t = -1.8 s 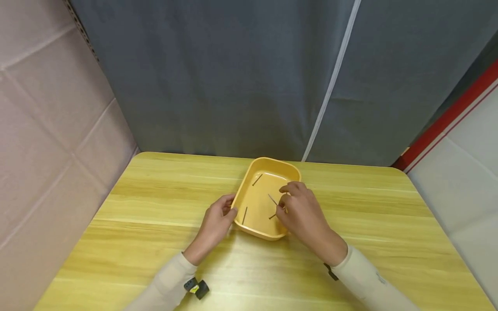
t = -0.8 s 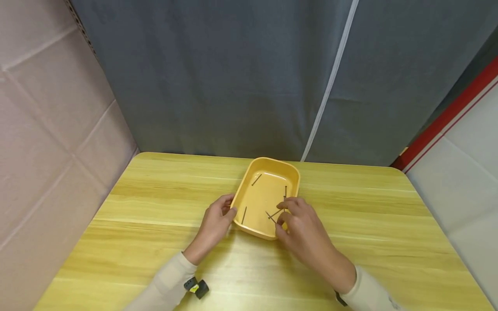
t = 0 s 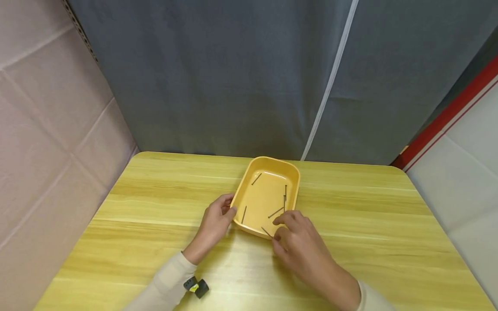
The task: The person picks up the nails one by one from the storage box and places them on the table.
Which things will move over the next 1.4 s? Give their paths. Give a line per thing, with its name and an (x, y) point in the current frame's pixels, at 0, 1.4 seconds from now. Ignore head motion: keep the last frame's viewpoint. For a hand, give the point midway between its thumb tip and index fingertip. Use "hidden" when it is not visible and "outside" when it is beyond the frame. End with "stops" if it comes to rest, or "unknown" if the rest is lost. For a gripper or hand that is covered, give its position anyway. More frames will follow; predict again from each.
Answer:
dark metal nail: (268, 233) (268, 252)
right hand: (276, 244) (276, 259)

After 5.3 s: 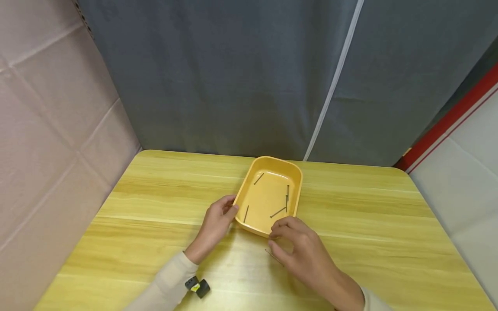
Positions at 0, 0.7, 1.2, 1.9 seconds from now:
right hand: (270, 243) (280, 218) (284, 214) (279, 210)

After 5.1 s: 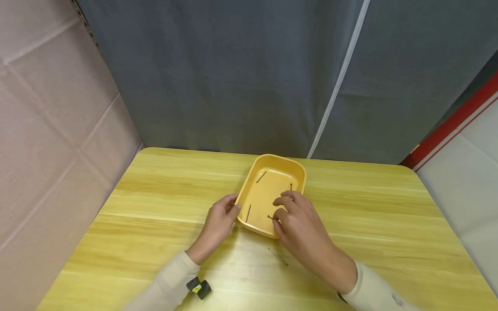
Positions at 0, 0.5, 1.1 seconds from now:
dark metal nail: (272, 219) (275, 230) (287, 239)
right hand: (277, 222) (281, 232) (291, 241)

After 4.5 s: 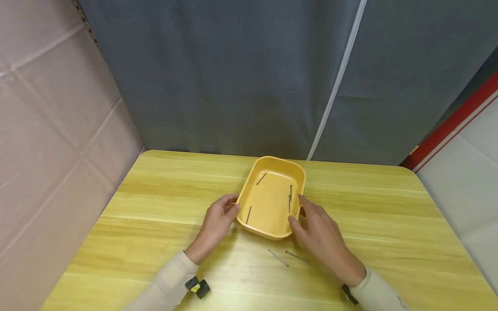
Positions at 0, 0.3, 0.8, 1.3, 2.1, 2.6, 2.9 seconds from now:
left hand: (238, 201) (238, 196) (252, 203) (252, 210) (258, 214) (259, 213) (256, 209)

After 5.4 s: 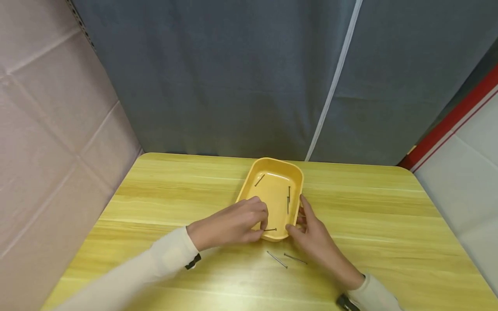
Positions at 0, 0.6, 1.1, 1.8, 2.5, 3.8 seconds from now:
dark metal nail: (268, 230) (265, 262) (266, 275) (268, 275) hidden (262, 273)
left hand: (261, 232) (259, 266) (257, 275) (258, 272) (272, 285) (285, 216)

